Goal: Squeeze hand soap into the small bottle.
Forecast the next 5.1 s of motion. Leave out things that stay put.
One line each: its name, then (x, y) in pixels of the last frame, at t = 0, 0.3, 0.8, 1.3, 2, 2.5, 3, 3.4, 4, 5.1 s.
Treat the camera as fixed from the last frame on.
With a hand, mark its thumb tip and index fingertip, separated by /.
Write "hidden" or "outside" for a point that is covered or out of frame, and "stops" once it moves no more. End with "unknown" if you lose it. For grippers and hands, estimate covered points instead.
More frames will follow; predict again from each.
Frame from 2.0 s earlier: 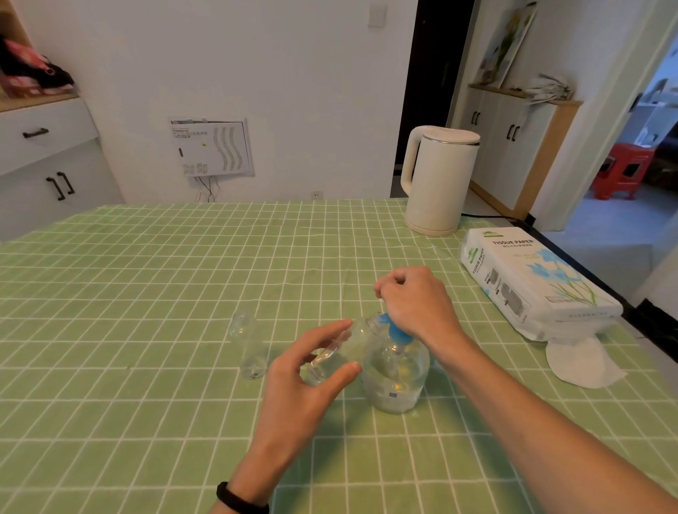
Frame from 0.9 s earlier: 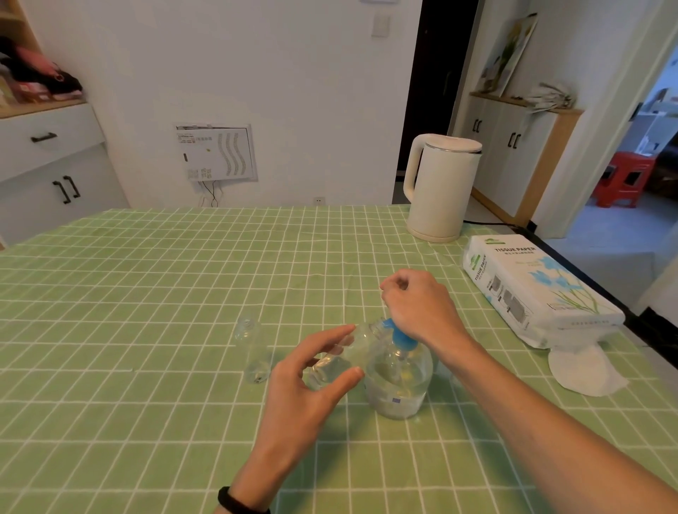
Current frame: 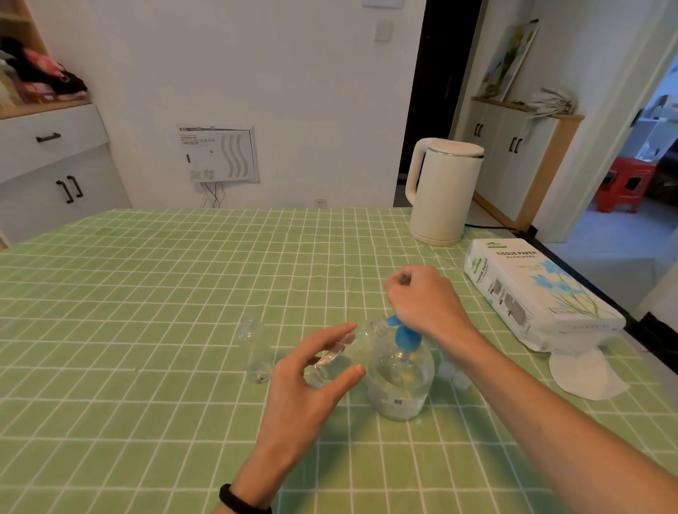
right hand: (395, 283)/(390, 298) (397, 291)/(388, 302) (396, 282)/(390, 294) (398, 294)/(386, 304) (398, 293)/(387, 304) (397, 289)/(393, 306) (397, 292)/(395, 314) (396, 292)/(394, 309) (394, 288)/(394, 301) (392, 297)/(391, 313)

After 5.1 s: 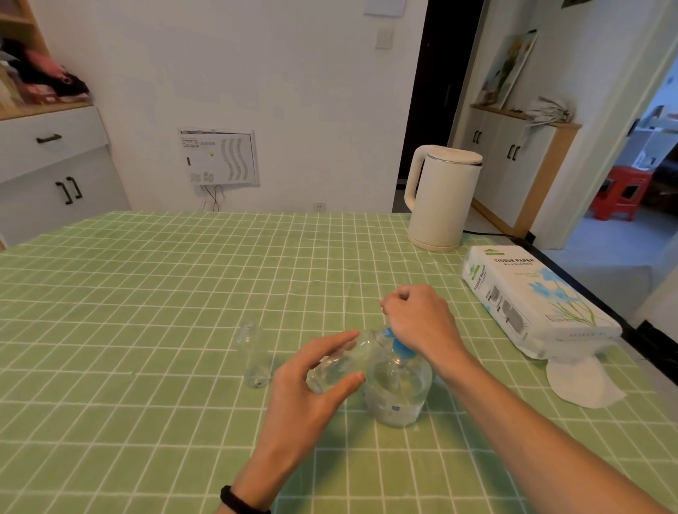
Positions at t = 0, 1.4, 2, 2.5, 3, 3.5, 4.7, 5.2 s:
right hand: (391, 302)/(389, 318) (393, 297)/(387, 307) (389, 294)/(396, 305) (392, 299)/(387, 313) (393, 293)/(388, 307) (392, 293)/(397, 317) (392, 297)/(386, 309) (389, 294)/(392, 310)

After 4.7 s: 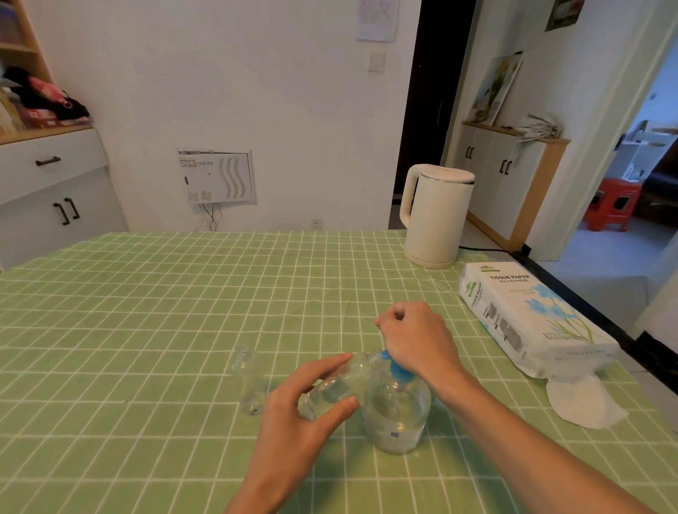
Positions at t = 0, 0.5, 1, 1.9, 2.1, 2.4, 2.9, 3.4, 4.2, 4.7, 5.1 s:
right hand: (389, 319)/(382, 330) (386, 316)/(389, 332) (388, 322)/(386, 333) (389, 323)/(384, 331) (389, 322)/(390, 338) (388, 315)/(389, 330) (390, 320)/(394, 337) (388, 318)/(393, 337) (388, 317)/(394, 340) (388, 319)/(391, 338) (390, 317)/(386, 330)

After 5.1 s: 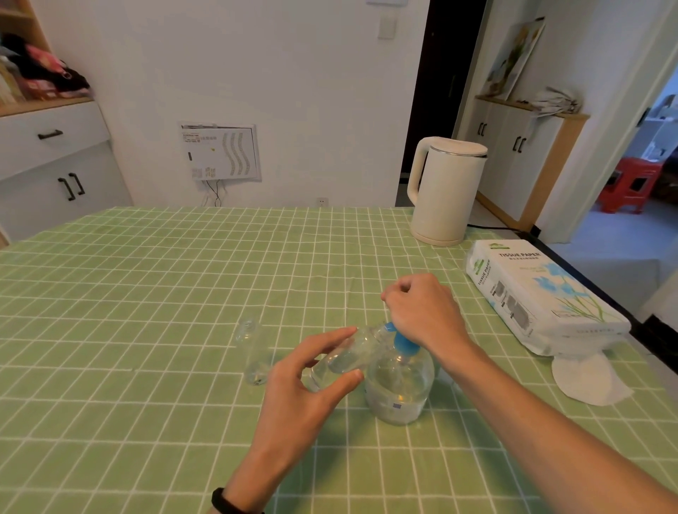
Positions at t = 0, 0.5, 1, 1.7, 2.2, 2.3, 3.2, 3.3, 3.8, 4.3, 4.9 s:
left hand: (356, 374)/(352, 330) (364, 365)/(358, 321) (363, 368)/(357, 324) (362, 368)/(358, 324) (363, 363)/(359, 318) (363, 363)/(359, 318) (364, 367)/(358, 318) (363, 369)/(360, 320) (365, 365)/(363, 316) (363, 370)/(362, 326) (365, 369)/(362, 322)
right hand: (395, 291)/(391, 305) (393, 290)/(397, 307) (396, 295)/(387, 305) (393, 295)/(384, 307) (388, 288)/(392, 306) (389, 289)/(393, 313) (390, 293)/(386, 312) (389, 296)/(385, 313) (387, 289)/(395, 309) (388, 295)/(390, 319) (386, 295)/(381, 311)

